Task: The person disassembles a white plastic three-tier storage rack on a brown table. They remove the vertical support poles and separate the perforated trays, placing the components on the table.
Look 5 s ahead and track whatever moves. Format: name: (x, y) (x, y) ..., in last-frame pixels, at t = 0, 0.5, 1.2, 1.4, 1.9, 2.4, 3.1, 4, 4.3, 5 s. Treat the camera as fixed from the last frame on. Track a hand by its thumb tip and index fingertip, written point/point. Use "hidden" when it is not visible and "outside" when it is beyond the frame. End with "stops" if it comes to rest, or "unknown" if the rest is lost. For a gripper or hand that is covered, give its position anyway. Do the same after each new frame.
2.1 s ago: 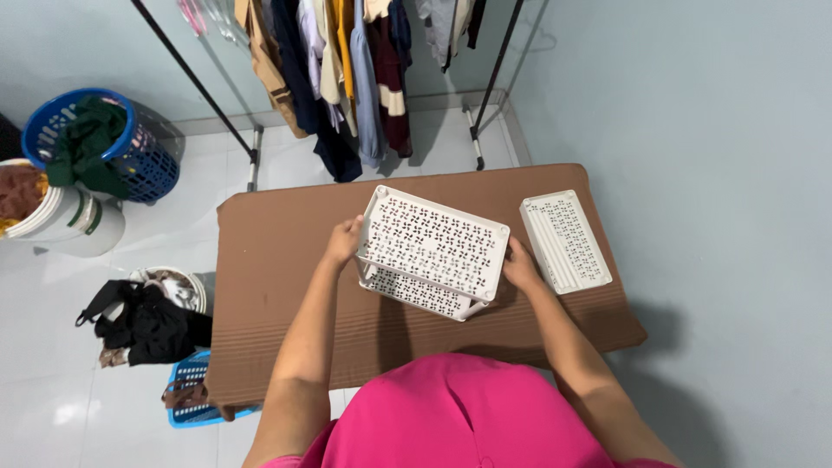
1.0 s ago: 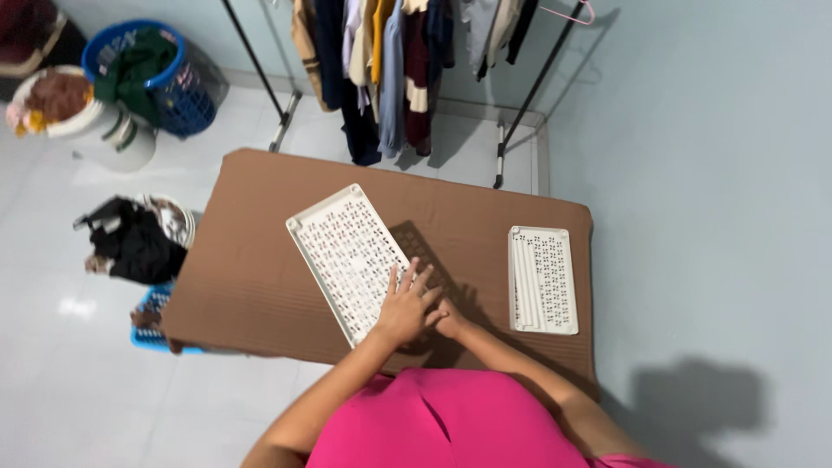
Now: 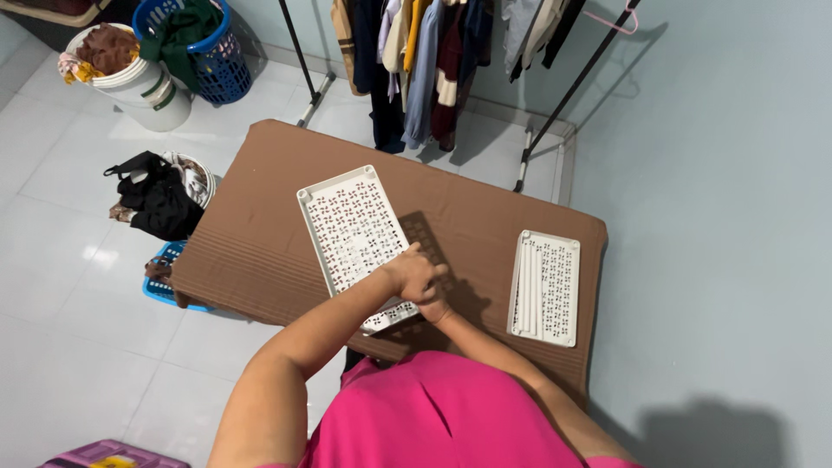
white perforated tray: (358, 244) (344, 237) (337, 233) (345, 231) (342, 228) (346, 191) (363, 192) (361, 226) (352, 219) (330, 211)
white perforated base tray with wheels: hidden (368, 308) (347, 305) (341, 305) (354, 298) (334, 263) (341, 259) (352, 272) (348, 257) (313, 246)
left hand: (430, 294)/(441, 272) (417, 289)/(428, 266) (393, 305)/(385, 307) (392, 300)/(388, 302) (396, 279)/(396, 266) (369, 255)/(380, 258) (376, 262)/(380, 252) (343, 281)/(362, 282) (309, 260)/(327, 267) (359, 247)/(352, 280)
right hand: (405, 286)/(405, 270) (394, 283)/(397, 266) (381, 294)/(374, 279) (387, 288)/(381, 269) (387, 260)/(390, 267) (376, 237)/(373, 245) (373, 236)/(371, 244) (402, 208)/(410, 220) (405, 192)/(414, 188) (377, 266)/(383, 252)

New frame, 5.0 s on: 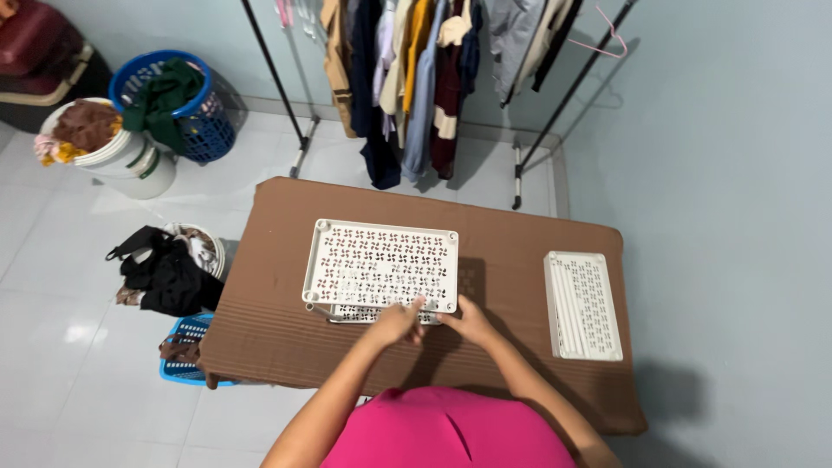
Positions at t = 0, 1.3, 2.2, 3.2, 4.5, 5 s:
white perforated tray: (382, 266) (457, 213) (585, 295) (587, 312) (592, 305) (593, 307)
white perforated base tray with wheels: (377, 307) (398, 292) (407, 291) (414, 299) (394, 295) (386, 293)
white plastic pole: hidden (460, 304) (467, 297) (459, 303) (445, 316) (445, 316)
left hand: (421, 299)/(418, 332) (462, 279)/(460, 286) (476, 292)/(469, 294) (464, 298)/(458, 303) (420, 293)/(425, 296) (347, 306)/(341, 310)
right hand: (438, 314)/(439, 298) (534, 275)/(524, 270) (627, 330)/(613, 331) (623, 354)/(612, 357) (566, 296)/(580, 284) (429, 247)/(439, 232)

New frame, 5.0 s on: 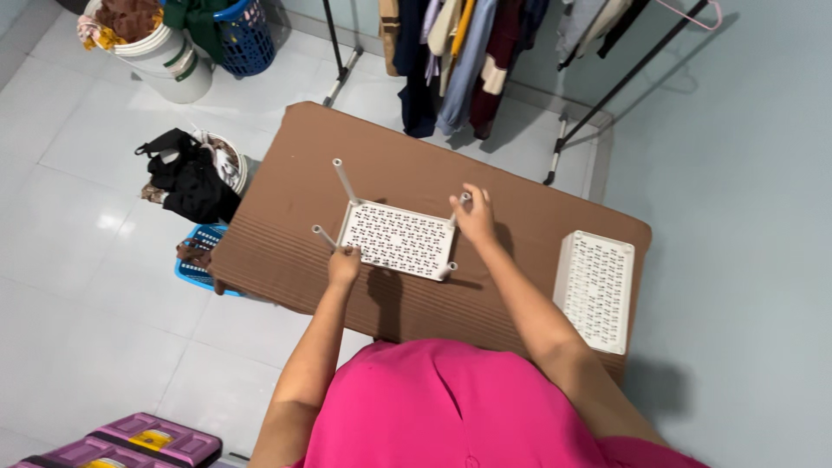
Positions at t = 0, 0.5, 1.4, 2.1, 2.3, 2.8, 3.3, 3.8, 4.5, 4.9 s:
white perforated base tray with wheels: (399, 239) (401, 237) (419, 229) (424, 216) (437, 198) (491, 216) (495, 240) (520, 252) (509, 262) (526, 226)
white plastic pole: (447, 270) (447, 270) (464, 269) (455, 269) (469, 264) (530, 294) (638, 283) (653, 292) (601, 281) (610, 281)
white plastic pole: (459, 209) (472, 210) (499, 256) (486, 281) (495, 277) (555, 311) (548, 326) (589, 329) (589, 328) (609, 314)
white plastic pole: (346, 182) (346, 182) (452, 152) (485, 178) (502, 166) (569, 194) (584, 212) (611, 204) (589, 199) (632, 163)
white plastic pole: (328, 239) (340, 231) (408, 159) (470, 152) (496, 140) (565, 159) (570, 176) (586, 169) (557, 172) (602, 150)
black caster wheel: hidden hidden (374, 188) (408, 152) (427, 131) (460, 150) (494, 168) (511, 177) (488, 189) hidden
left hand: (359, 244)/(353, 247) (345, 238)/(342, 231) (423, 255)/(421, 271) (411, 245)/(397, 251) (422, 230)/(407, 236) (471, 249)/(453, 251) (473, 264)/(455, 266) (499, 277)/(488, 285) (492, 292)/(487, 297) (507, 277)/(500, 275)
right hand: (451, 199)/(464, 185) (448, 212)/(452, 209) (435, 279)/(439, 280) (423, 274)/(432, 268) (437, 265)/(444, 259) (465, 283)/(472, 285) (609, 256)/(617, 246) (642, 310)/(648, 307) (594, 295)/(586, 295) (586, 266)/(570, 274)

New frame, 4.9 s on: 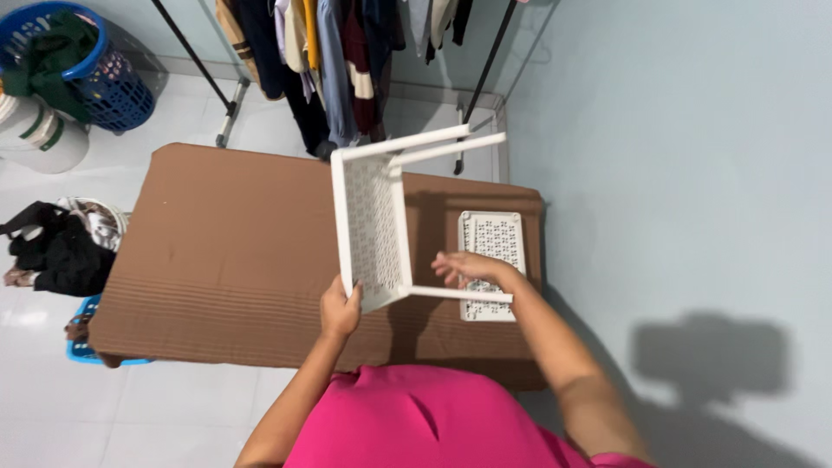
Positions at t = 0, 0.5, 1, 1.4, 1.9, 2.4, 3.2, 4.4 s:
white perforated base tray with wheels: (373, 227) (364, 220) (313, 211) (323, 231) (357, 249) (368, 257) (391, 243) (326, 262)
white plastic pole: (460, 295) (428, 321) (410, 287) (449, 283) (492, 269) (482, 280) (466, 279) (466, 279)
white plastic pole: (449, 148) (499, 186) (393, 127) (396, 169) (417, 174) (420, 179) (477, 197) (464, 286)
white plastic pole: (406, 142) (451, 212) (337, 108) (358, 141) (366, 149) (367, 161) (440, 164) (380, 179)
black caster wheel: hidden hidden hidden hidden (317, 183) (325, 195) (371, 162) (315, 186)
left hand: (358, 282)/(355, 282) (322, 286)/(312, 286) (290, 267)/(287, 260) (300, 268)/(298, 269) (332, 281)/(334, 287) (347, 291)/(349, 297) (359, 281)/(352, 285) (289, 288)/(284, 290)
right hand: (441, 253)/(435, 264) (377, 274)/(372, 289) (367, 283)/(367, 278) (403, 281)/(399, 276) (498, 238)/(503, 224) (481, 255)/(487, 236) (435, 201)/(432, 197) (439, 234)/(448, 232)

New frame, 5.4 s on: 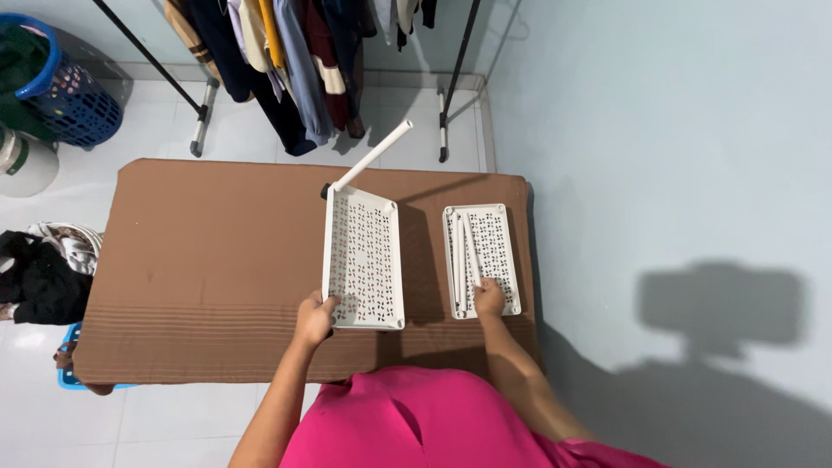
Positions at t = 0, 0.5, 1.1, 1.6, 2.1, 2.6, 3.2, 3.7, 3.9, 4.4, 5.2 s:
white perforated base tray with wheels: (364, 259) (369, 261) (360, 269) (343, 274) (359, 252) (364, 245) (372, 228) (350, 218) (329, 219) (297, 235) (323, 272)
white plastic pole: (373, 155) (415, 177) (400, 204) (446, 239) (496, 242) (483, 260) hidden hidden hidden hidden hidden
black caster wheel: hidden hidden hidden hidden hidden hidden (314, 289) (281, 248) (254, 252) (230, 244) (241, 262)
black caster wheel: (325, 191) (346, 184) (358, 188) (326, 199) (314, 190) (311, 181) (391, 160) (412, 159) (403, 166) (370, 213) (393, 269)
left hand: (337, 297)/(341, 300) (341, 302)/(337, 303) (329, 312)/(316, 305) (311, 312)/(308, 310) (333, 293)/(338, 292) (340, 289)/(346, 289) (372, 287)/(349, 280) (261, 266)/(241, 268) (279, 269)/(294, 258) (263, 266)/(258, 252) (285, 281)/(285, 267)
right hand: (472, 281)/(479, 275) (426, 213)/(418, 205) (378, 197)/(385, 205) (432, 193)/(438, 187) (513, 261)/(521, 254) (487, 269)/(491, 261) (361, 245)/(367, 231) (374, 236)/(365, 222) (358, 247)/(345, 231) (359, 233)/(367, 226) (243, 267)/(252, 254)

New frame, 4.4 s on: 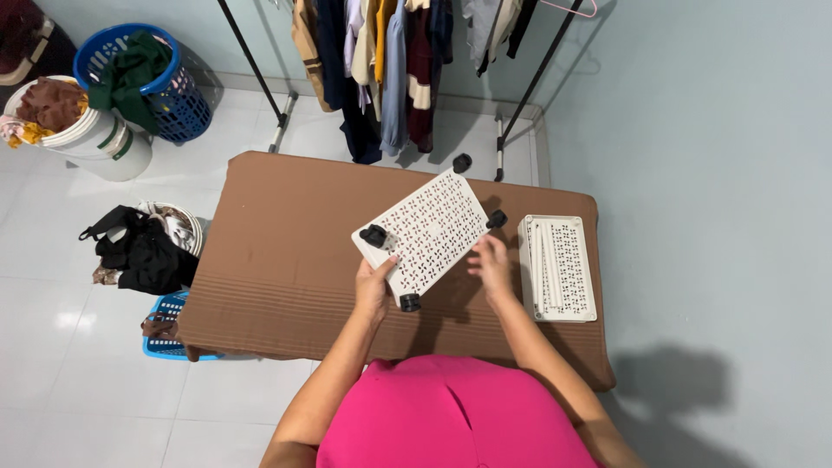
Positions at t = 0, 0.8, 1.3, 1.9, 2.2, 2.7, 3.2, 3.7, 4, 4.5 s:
white perforated base tray with wheels: (425, 234) (437, 272) (427, 256) (457, 247) (475, 241) (500, 242) (499, 257) (486, 266) (506, 261) (505, 254)
black caster wheel: (373, 235) (393, 250) (518, 265) (574, 298) (575, 300) (576, 302) (576, 302) (576, 302) (576, 302) hidden
black caster wheel: (495, 220) (506, 275) (498, 249) (530, 235) (551, 230) (555, 261) (555, 270) (555, 279) (555, 284) (546, 273)
left hand: (394, 259)/(387, 247) (403, 277)/(400, 264) (394, 272)/(390, 258) (422, 272)/(413, 254) (441, 269)/(429, 250) (462, 267)/(454, 250) (462, 272)/(456, 257) (454, 263)/(449, 255) (478, 267)/(471, 256) (475, 273)/(466, 259)
right hand: (478, 239)/(479, 233) (387, 256)/(395, 246) (521, 253)/(515, 251) (565, 296)/(570, 293) (566, 264)/(571, 262) (542, 251)/(543, 259) (550, 278)/(549, 274) (556, 281)/(550, 277) (542, 273)/(551, 282) (542, 260)/(541, 271)

